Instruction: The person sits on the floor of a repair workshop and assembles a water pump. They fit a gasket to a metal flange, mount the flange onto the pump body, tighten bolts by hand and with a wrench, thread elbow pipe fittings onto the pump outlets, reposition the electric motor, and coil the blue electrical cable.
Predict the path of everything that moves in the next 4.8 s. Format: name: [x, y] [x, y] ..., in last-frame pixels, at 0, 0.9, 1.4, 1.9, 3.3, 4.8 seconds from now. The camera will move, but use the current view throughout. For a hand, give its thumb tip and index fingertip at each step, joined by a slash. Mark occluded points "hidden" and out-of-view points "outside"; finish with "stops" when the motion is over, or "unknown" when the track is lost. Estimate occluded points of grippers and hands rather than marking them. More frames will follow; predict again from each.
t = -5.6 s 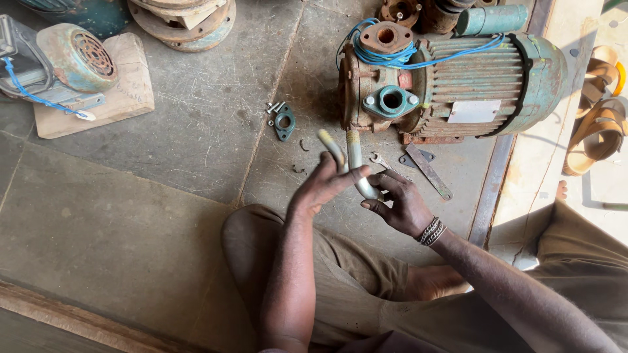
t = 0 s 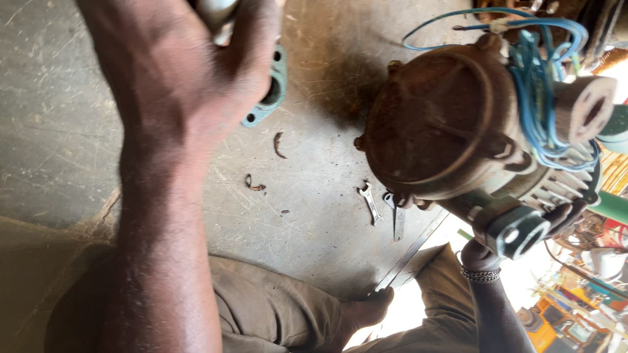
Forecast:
silver elbow pipe fitting: hidden [118, 11] [117, 10] [139, 33] outside [197, 48]
silver elbow pipe fitting: [216, 12] outside outside outside outside [418, 30]
left hand: [237, 23]/outside outside outside outside outside [428, 87]/[387, 62]
right hand: [486, 230]/[494, 212] [420, 232]/[523, 213] [416, 231]/[506, 208] [419, 224]/[514, 207] [450, 211]/[464, 198] [500, 214]/[573, 228]

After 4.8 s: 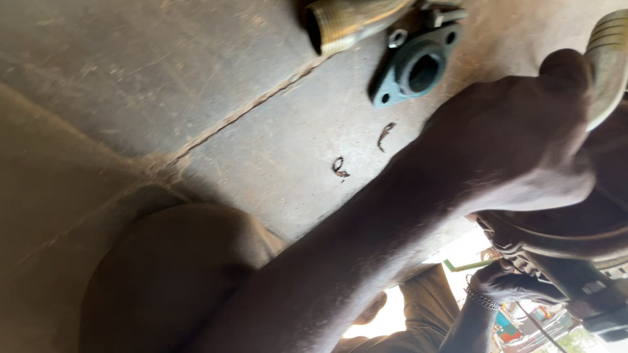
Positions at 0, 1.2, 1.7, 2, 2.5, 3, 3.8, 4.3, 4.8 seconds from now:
silver elbow pipe fitting: [605, 83] [610, 150] [590, 161] [594, 158] [598, 165] outside [583, 127] [558, 144] [609, 195]
left hand: [577, 146]/[542, 100] [585, 212]/[551, 154] [583, 209]/[559, 147] [584, 214]/[561, 146] [586, 230]/[561, 156] [594, 238]/[599, 145] [533, 213]/[530, 128] [519, 210]/[506, 143] [600, 258]/[582, 208]
right hand: [508, 262]/[572, 297] [500, 264]/[561, 295] [498, 262]/[560, 291] [500, 260]/[562, 293] [500, 261]/[562, 291] [498, 261]/[558, 292] [499, 261]/[558, 293] [500, 261]/[559, 291] [499, 251]/[548, 265]

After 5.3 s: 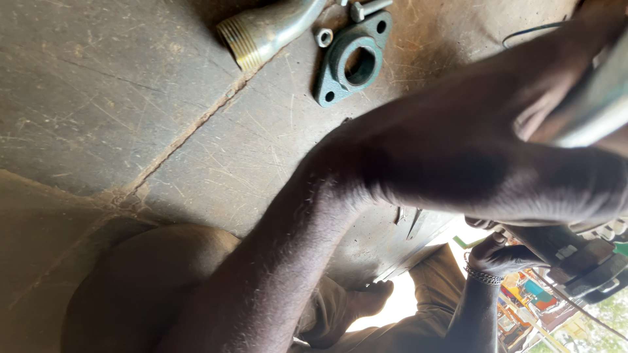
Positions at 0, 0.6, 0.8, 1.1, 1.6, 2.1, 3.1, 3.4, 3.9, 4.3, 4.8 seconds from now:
silver elbow pipe fitting: [594, 113] [552, 33] [549, 38] [540, 25] outside [617, 287] outside outside outside outside outside
left hand: [611, 177]/[625, 92] [583, 103]/[602, 32] [519, 148]/[588, 42] [521, 121]/[546, 15] outside [607, 284]/outside outside outside outside outside outside
right hand: [501, 233]/[566, 254] [471, 228]/[533, 229] [465, 217]/[549, 223] [445, 218]/[526, 201] [442, 210]/[544, 191] [436, 204]/[534, 184] [434, 196]/[529, 173] [435, 195]/[528, 175] [437, 199]/[523, 176] [438, 209]/[530, 201] [436, 220]/[540, 228]

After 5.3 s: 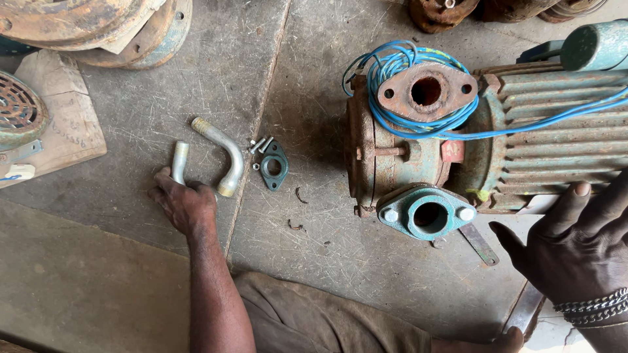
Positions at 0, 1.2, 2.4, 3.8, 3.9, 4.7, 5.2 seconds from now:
silver elbow pipe fitting: [180, 171] [177, 166] [179, 165] [180, 163] [180, 163] [173, 189] [173, 189]
left hand: [191, 186]/[165, 171] [196, 180]/[159, 170] [200, 177]/[158, 158] [204, 175]/[163, 154] [204, 175]/[163, 153] [214, 153]/[183, 134] [360, 45]/[352, 38]
right hand: [494, 228]/[588, 184] [489, 228]/[568, 169] [489, 221]/[581, 174] [494, 222]/[585, 175] [494, 222]/[586, 175] [478, 216]/[548, 156] [471, 210]/[532, 150]

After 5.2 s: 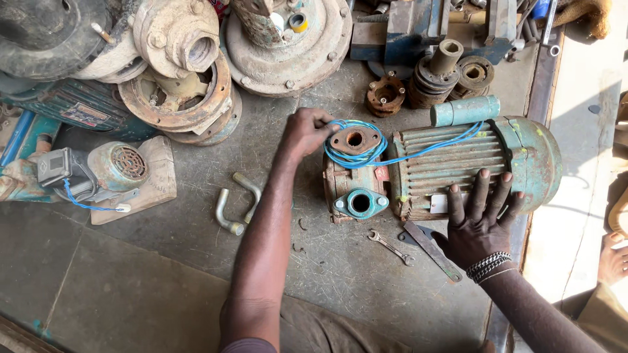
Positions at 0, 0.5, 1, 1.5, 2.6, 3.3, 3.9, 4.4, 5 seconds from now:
coiled blue electrical cable: [351, 155] [341, 152] [339, 151] [345, 154] [353, 153] [345, 152] [370, 141] outside outside
left hand: [337, 128]/[333, 125] [306, 161]/[311, 152] [300, 160]/[304, 147] [318, 145]/[320, 134] [330, 122]/[329, 138] [325, 131]/[319, 109] [354, 121]/[333, 68] outside outside
right hand: [432, 235]/[453, 183] [432, 233]/[456, 182] [430, 232]/[454, 182] [432, 228]/[451, 181] [432, 230]/[450, 182] [428, 227]/[447, 179] [424, 228]/[444, 179] [424, 246]/[441, 180] outside

